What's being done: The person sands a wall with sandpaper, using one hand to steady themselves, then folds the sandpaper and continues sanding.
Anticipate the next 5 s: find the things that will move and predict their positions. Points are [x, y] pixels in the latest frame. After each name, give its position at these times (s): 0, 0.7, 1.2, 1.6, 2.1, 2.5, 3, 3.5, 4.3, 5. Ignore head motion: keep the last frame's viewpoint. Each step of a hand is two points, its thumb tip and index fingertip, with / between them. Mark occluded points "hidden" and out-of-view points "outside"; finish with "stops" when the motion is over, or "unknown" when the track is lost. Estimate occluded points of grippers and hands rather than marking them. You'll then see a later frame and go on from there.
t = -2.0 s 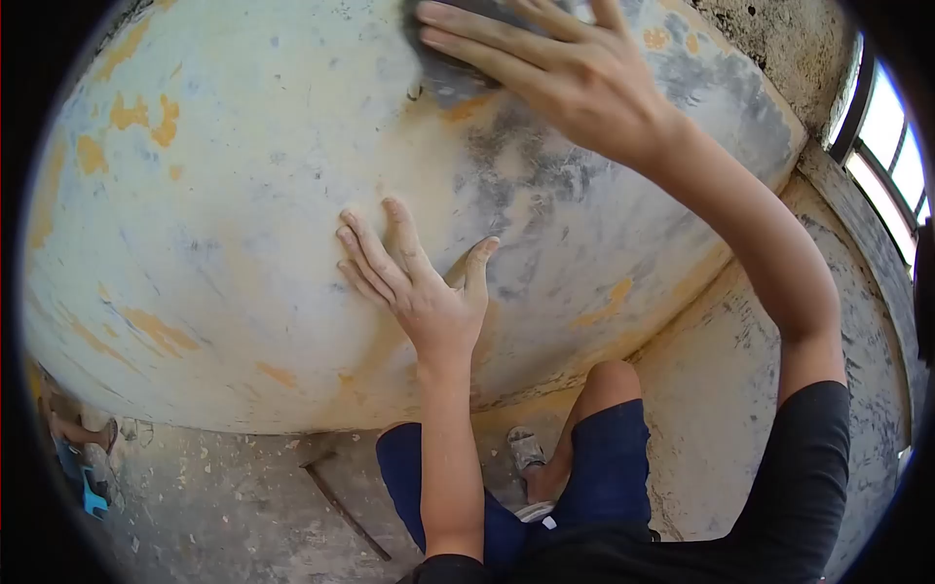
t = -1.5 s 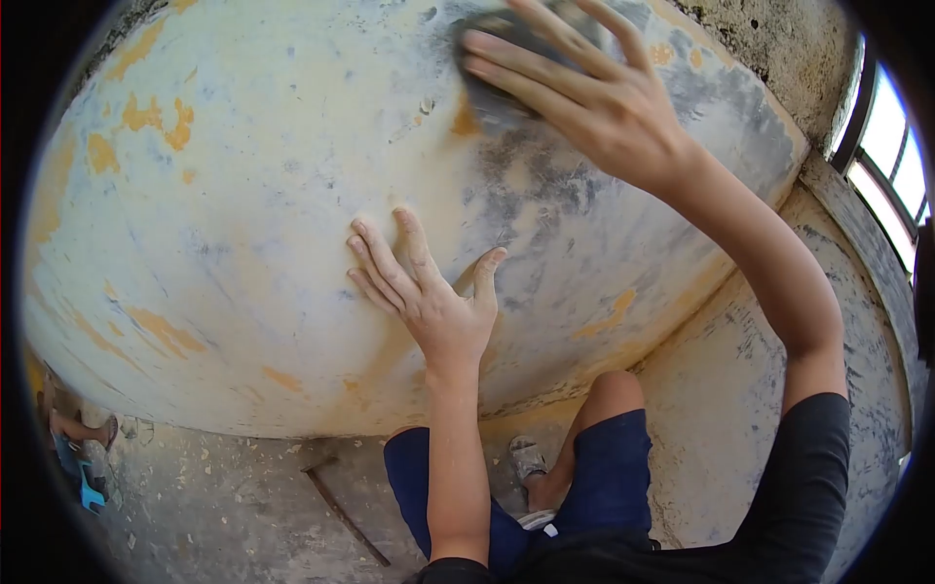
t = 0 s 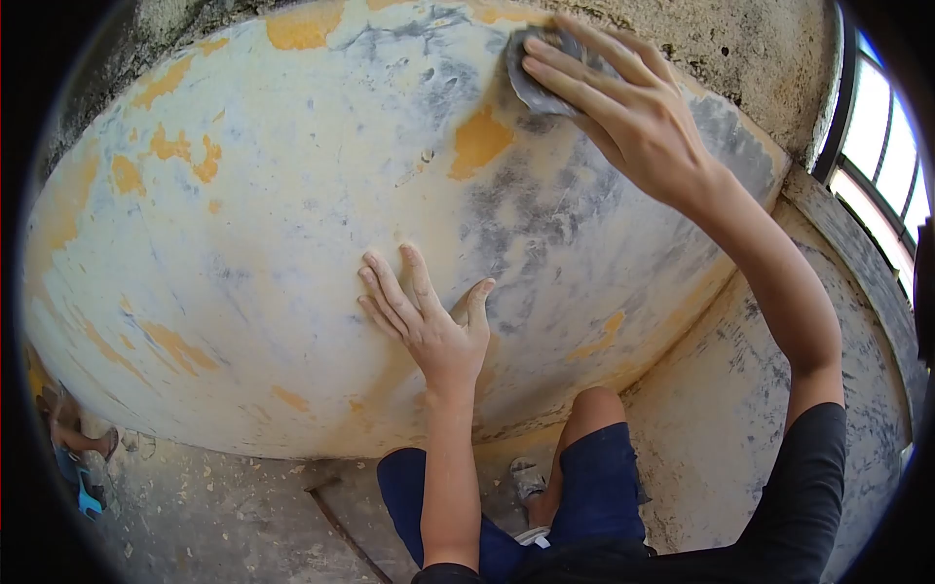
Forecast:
dark sandpaper sheet: [555, 70] [634, 42] [559, 70] [550, 26] [583, 24] [586, 28] [586, 26] [566, 20] [619, 42] [565, 38]
right hand: [566, 105]/[537, 65] [617, 61]/[635, 25] [551, 128]/[531, 75] [563, 64]/[514, 32] [595, 68]/[555, 40] [591, 69]/[551, 37] [592, 55]/[552, 31] [577, 55]/[536, 32] [616, 75]/[579, 54] [552, 66]/[535, 37]

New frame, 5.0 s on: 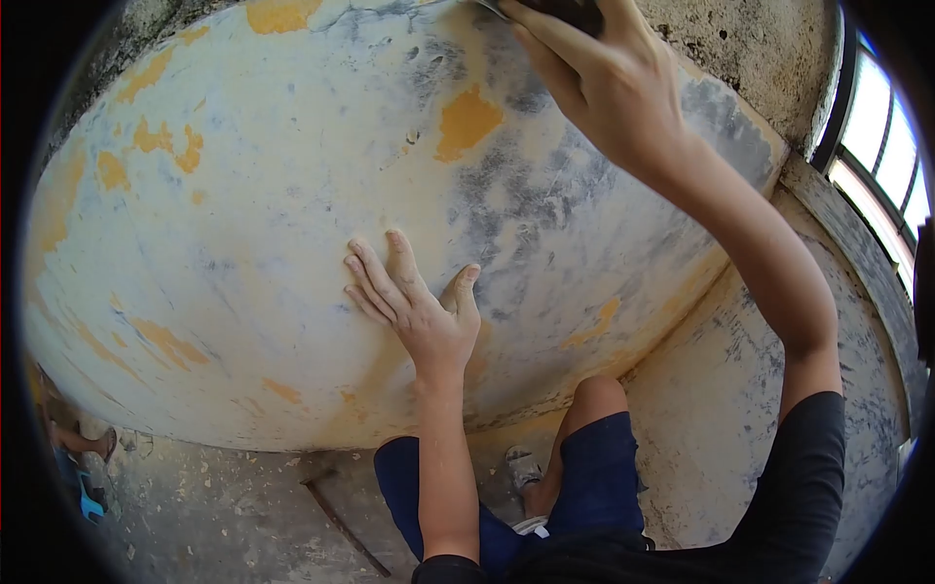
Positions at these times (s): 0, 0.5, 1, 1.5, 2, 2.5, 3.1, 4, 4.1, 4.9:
dark sandpaper sheet: [555, 13] [541, 4] [557, 20] [561, 4] [597, 39] [552, 108] [465, 113] [472, 123] [426, 123] [492, 170]
right hand: [541, 42]/[523, 12] [528, 39]/[522, 18] [526, 47]/[524, 26] [535, 34]/[529, 12] [562, 58]/[559, 37] [556, 141]/[519, 110] [503, 144]/[455, 115] [499, 148]/[454, 126] [468, 149]/[421, 127] [498, 190]/[480, 156]

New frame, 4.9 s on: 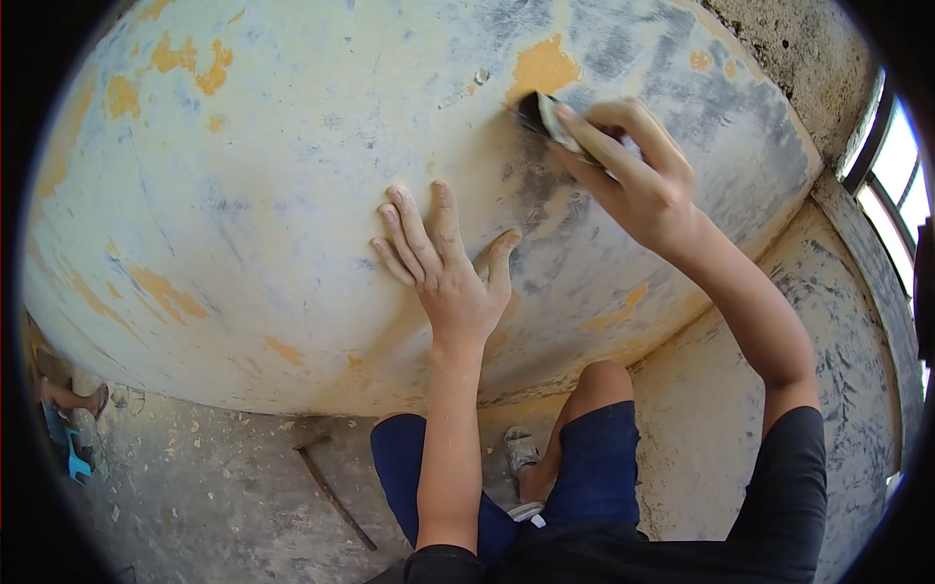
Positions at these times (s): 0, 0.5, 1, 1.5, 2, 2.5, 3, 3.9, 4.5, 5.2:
dark sandpaper sheet: [562, 127] [544, 118] [497, 90] [478, 82] [470, 77] [493, 85] [526, 106] [509, 94] [560, 159] [453, 77]
right hand: [563, 150]/[556, 108] [561, 146]/[548, 102] [533, 126]/[510, 82] [520, 124]/[495, 73] [514, 114]/[486, 68] [530, 126]/[508, 79] [548, 140]/[532, 95] [533, 127]/[517, 84] [566, 179]/[558, 134] [503, 118]/[466, 66]

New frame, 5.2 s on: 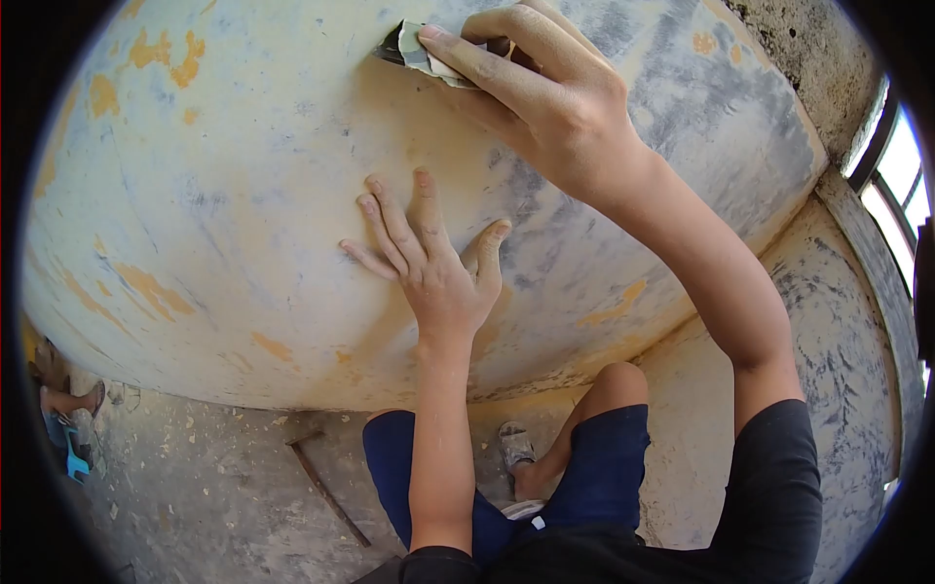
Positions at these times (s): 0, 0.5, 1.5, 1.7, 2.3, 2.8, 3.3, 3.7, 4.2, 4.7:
dark sandpaper sheet: [431, 55] [463, 53] [501, 85] [547, 126] [474, 30] [463, 40] [459, 84] [421, 52] [441, 54] [451, 50]
right hand: [488, 100]/[442, 42] [504, 96]/[476, 40] [525, 123]/[501, 65] [553, 151]/[539, 100] [477, 60]/[477, 7] [481, 90]/[478, 30] [496, 125]/[468, 62] [470, 99]/[441, 38] [496, 102]/[468, 39] [492, 97]/[469, 36]

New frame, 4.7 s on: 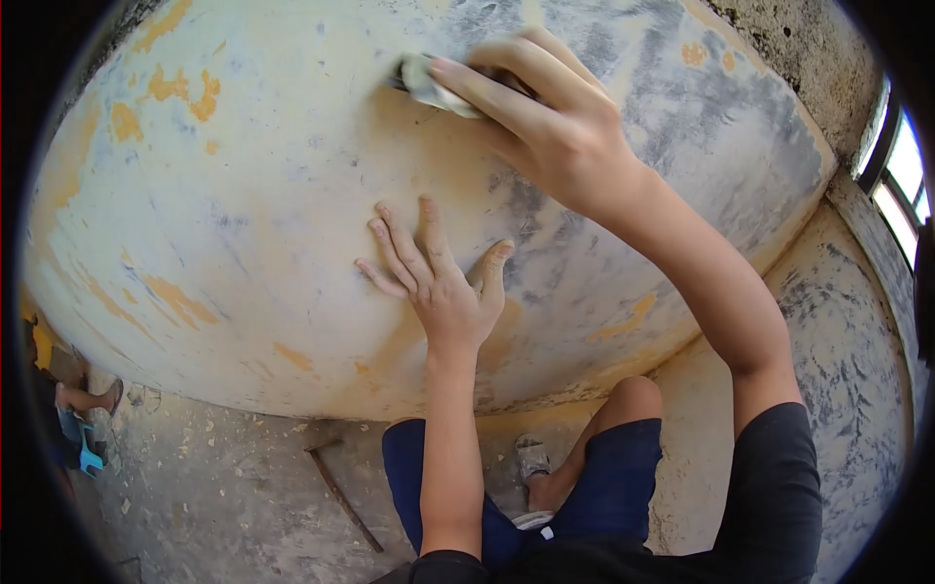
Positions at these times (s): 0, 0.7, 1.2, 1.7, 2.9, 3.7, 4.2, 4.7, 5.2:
dark sandpaper sheet: [441, 86] [551, 166] [529, 152] [517, 136] [495, 103] [469, 65] [479, 66] [469, 62] [453, 59]
right hand: [485, 126]/[454, 73] [553, 186]/[537, 135] [532, 170]/[517, 124] [534, 163]/[522, 116] [506, 128]/[491, 82] [478, 94]/[470, 45] [488, 88]/[472, 43] [471, 85]/[461, 40] [459, 85]/[454, 38]

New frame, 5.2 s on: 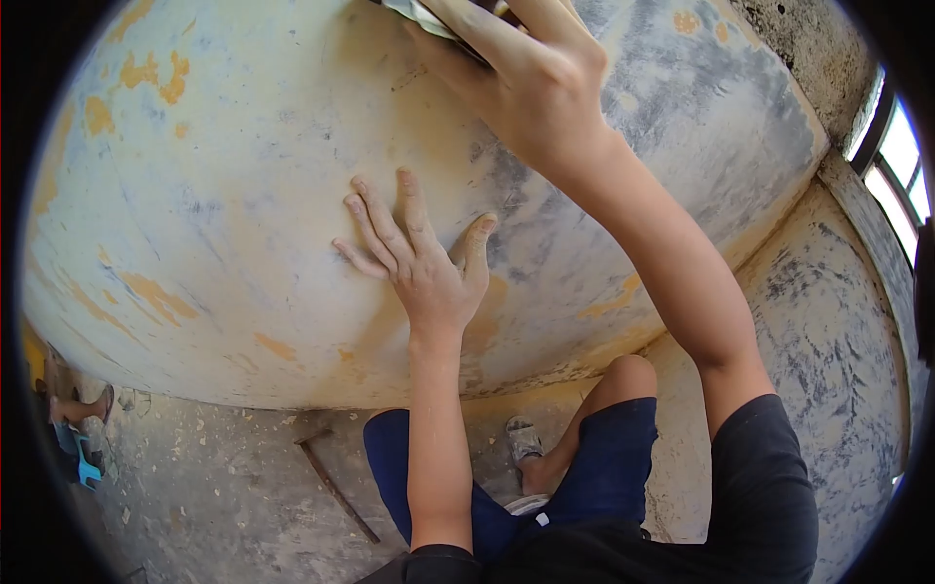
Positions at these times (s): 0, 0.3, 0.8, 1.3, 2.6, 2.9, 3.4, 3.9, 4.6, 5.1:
dark sandpaper sheet: [431, 20] [528, 95] [521, 76] [494, 44] [559, 127] [464, 34] [475, 62] [483, 91] [453, 93] [409, 71]
right hand: [438, 49]/outside [516, 107]/[513, 63] [522, 92]/[517, 50] [504, 72]/[495, 23] [550, 142]/[554, 100] [478, 71]/[477, 12] [488, 99]/[481, 41] [492, 127]/[489, 72] [488, 121]/[459, 73] [455, 99]/[422, 54]

